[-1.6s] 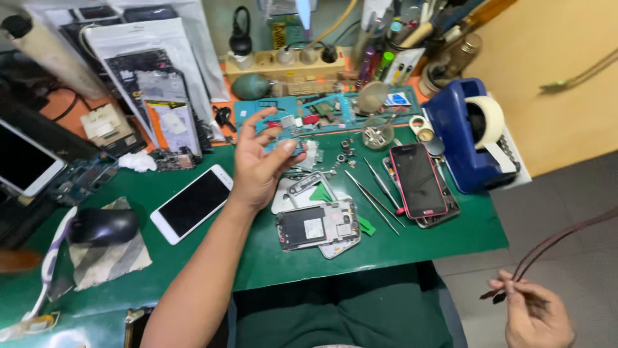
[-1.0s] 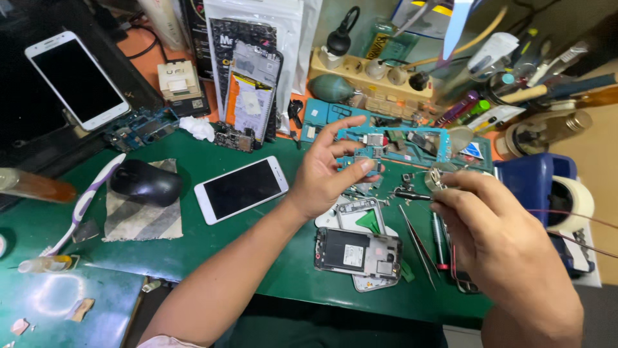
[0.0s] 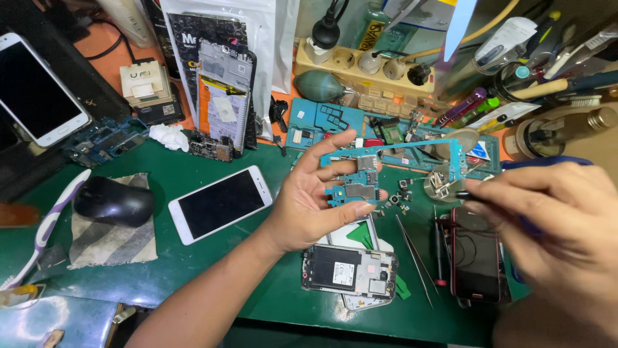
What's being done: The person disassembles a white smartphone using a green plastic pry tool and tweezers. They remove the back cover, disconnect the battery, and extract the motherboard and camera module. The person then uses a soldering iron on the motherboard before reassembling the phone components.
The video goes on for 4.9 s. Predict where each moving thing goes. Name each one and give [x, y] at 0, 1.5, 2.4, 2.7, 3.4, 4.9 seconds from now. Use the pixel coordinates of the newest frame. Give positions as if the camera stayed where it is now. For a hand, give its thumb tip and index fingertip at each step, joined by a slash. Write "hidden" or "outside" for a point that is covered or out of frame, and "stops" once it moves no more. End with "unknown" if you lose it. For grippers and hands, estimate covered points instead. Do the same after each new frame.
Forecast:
blue phone motherboard: [365, 174] [360, 179] [373, 176] [388, 197] [389, 201] [583, 208]
red and black clip leads: [467, 195] [480, 179] [447, 225] [412, 234] [414, 236] outside
left hand: [368, 211]/[355, 137] [362, 199]/[350, 150] [370, 207]/[353, 145] [379, 229]/[368, 161] [381, 234]/[370, 168] [587, 294]/outside
right hand: [469, 207]/[469, 186] [475, 184]/[481, 175] [452, 228]/[454, 225] [422, 241]/[424, 231] [424, 240]/[424, 232] [582, 263]/[603, 231]

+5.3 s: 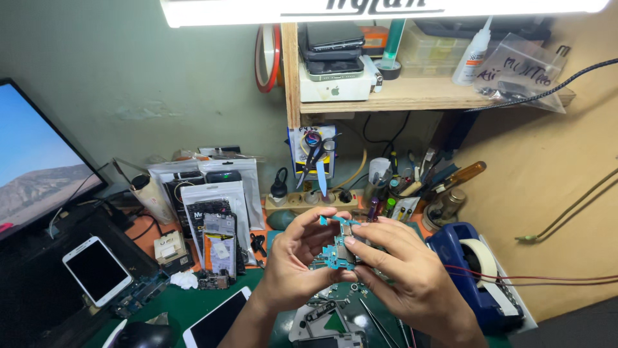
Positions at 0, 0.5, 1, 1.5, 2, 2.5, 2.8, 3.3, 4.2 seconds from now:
blue phone motherboard: [342, 246] [348, 256] stops
left hand: [351, 279]/[333, 213] [357, 294]/[339, 223] [358, 286]/[340, 221] [359, 289]/[341, 222] [359, 288]/[340, 222] [358, 290]/[341, 222] [357, 290]/[340, 223] [358, 291]/[341, 224] [356, 293]/[339, 216]
right hand: [357, 269]/[348, 246] [364, 283]/[355, 258] stops

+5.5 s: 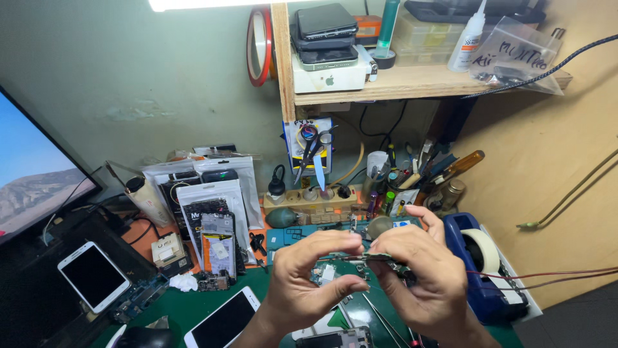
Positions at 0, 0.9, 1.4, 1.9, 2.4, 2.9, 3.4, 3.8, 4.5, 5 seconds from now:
blue phone motherboard: [359, 258] [358, 244] [362, 244] [362, 244] [364, 246] [365, 246] [345, 219] [343, 215] [349, 219] [345, 214]
left hand: [363, 282]/[356, 243] [351, 257]/[349, 250] [349, 251]/[353, 243] [352, 256]/[354, 243] [335, 249]/[354, 247] [341, 253]/[355, 243] [335, 237]/[332, 213] [332, 234]/[328, 208] [334, 237]/[330, 215] [333, 233]/[326, 208]
right hand: [371, 261]/[373, 262] [361, 260]/[357, 251] [366, 254]/[366, 257] [367, 255]/[370, 262] [366, 258]/[361, 261] [367, 255]/[363, 258] [386, 240]/[379, 221] [376, 248]/[376, 226] [376, 239]/[378, 231] [374, 236]/[374, 226]

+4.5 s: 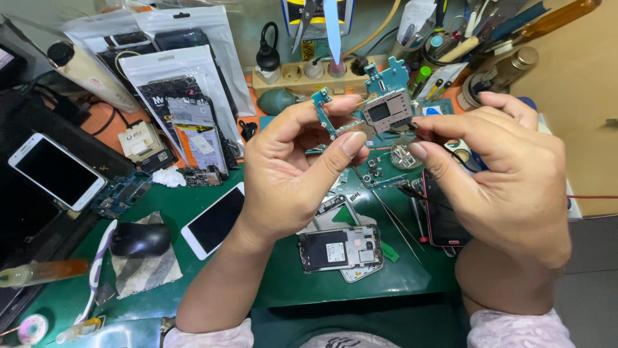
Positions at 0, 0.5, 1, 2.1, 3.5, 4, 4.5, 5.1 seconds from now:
blue phone motherboard: [384, 112] [378, 104] [376, 103] [375, 103] [353, 136] [351, 131] [322, 136] [296, 163]
red and black clip leads: [423, 132] [417, 124] [416, 122] [410, 124] [398, 156] [398, 158] [443, 127] [442, 147]
left hand: [358, 142]/[352, 104] [355, 136]/[346, 92] [354, 134]/[349, 91] [349, 136]/[350, 91] [380, 174]/[328, 67] [377, 175]/[326, 71] [335, 187]/[285, 71] [299, 214]/[263, 104]
right hand: [417, 142]/[423, 129] [418, 138]/[421, 122] [415, 139]/[418, 120] [408, 139]/[412, 123] [402, 174]/[395, 154] [403, 175]/[396, 157] [442, 169]/[457, 118] [438, 164]/[437, 132]

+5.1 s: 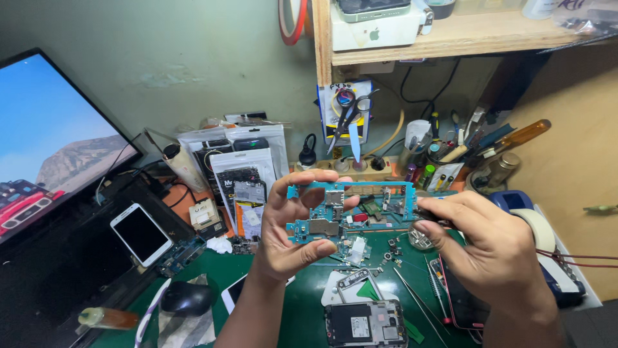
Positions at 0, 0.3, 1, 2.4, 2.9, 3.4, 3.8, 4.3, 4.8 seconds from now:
blue phone motherboard: [330, 212] [331, 208] [340, 216] [310, 226] [304, 311] [311, 304] [313, 302] [318, 303] [338, 251]
red and black clip leads: [425, 214] [426, 201] [446, 220] outside [524, 346] stops
left hand: [330, 243]/[314, 181] [330, 247]/[310, 175] [324, 259]/[307, 187] [295, 221]/[314, 183] [277, 298]/[308, 279] [284, 290]/[315, 274] [283, 289]/[315, 279] [290, 288]/[319, 281] [343, 264]/[333, 224]
right hand: [424, 225]/[421, 204] [433, 211]/[433, 196] [443, 224]/[446, 209] outside/[498, 319] [377, 273]/[375, 271] [406, 260]/[405, 259] [404, 264]/[402, 256] [376, 334]/[380, 308] [385, 330]/[387, 305]

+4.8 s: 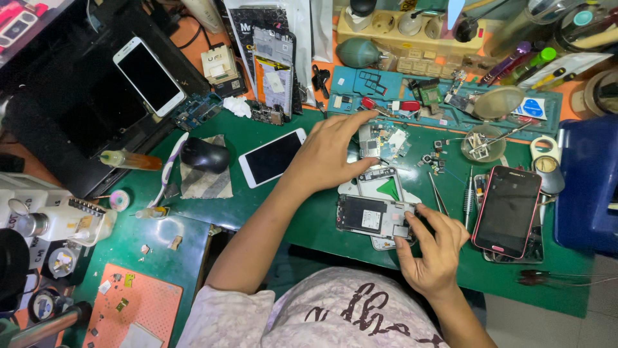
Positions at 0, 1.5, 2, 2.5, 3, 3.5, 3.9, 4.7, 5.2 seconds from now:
phone screen assembly: [377, 217] [317, 179] [323, 184] [328, 190] [333, 194] [335, 197] [359, 200] [395, 235] [404, 237]
silver phone midframe: [379, 185] [386, 211] [391, 226] [374, 233] [390, 239] [395, 235] [393, 236] [398, 239] [407, 240]
white phone back cover: [369, 190] [369, 190] [369, 190] [369, 190] [369, 190] [369, 190] [369, 190] [369, 190] [399, 198]
left hand: [373, 163]/[375, 113] [328, 185]/[318, 169] [322, 191]/[336, 171] [282, 182]/[342, 175] [293, 180]/[344, 168] [301, 181]/[349, 174] [348, 233]/[364, 184] [382, 263]/[397, 226] [385, 252]/[401, 227]
right hand: [398, 237]/[408, 215] [376, 240]/[411, 214] [383, 257]/[414, 220] [366, 255]/[390, 221] [395, 267]/[429, 219] [420, 258]/[446, 205] [413, 260]/[442, 202] [418, 264]/[443, 208] [420, 250]/[442, 204]

